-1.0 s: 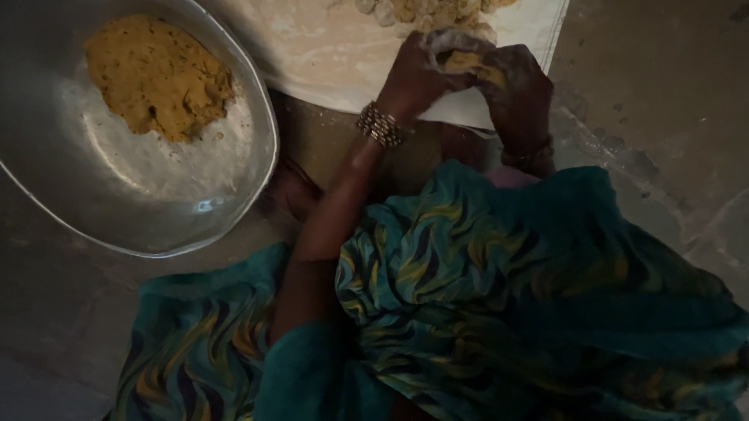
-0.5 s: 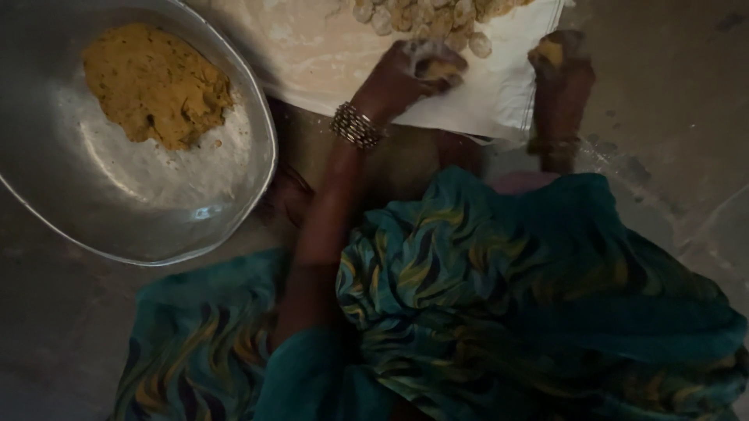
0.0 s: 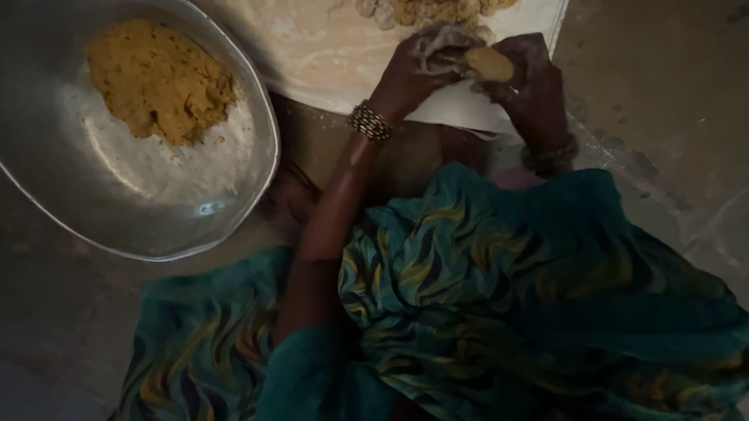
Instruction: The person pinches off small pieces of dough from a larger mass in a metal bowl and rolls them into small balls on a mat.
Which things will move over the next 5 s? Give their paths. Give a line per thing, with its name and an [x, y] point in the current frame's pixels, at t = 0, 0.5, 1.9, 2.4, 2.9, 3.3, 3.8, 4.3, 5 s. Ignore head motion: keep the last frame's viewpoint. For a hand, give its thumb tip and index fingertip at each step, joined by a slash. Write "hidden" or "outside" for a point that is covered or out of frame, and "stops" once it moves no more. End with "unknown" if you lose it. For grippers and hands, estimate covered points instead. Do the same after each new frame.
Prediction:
small roll of yellow dough: [489, 63] [472, 64] hidden hidden hidden hidden hidden hidden hidden
fist-sized lump of yellow dough: hidden hidden hidden hidden hidden hidden [102, 93] [144, 153] [128, 134]
right hand: [479, 89]/[501, 48] [483, 73]/[487, 54] [592, 52]/[620, 14] outside outside [139, 89]/[95, 54] [83, 86]/[54, 75] [50, 106]/[35, 93] [162, 149]/[127, 124]

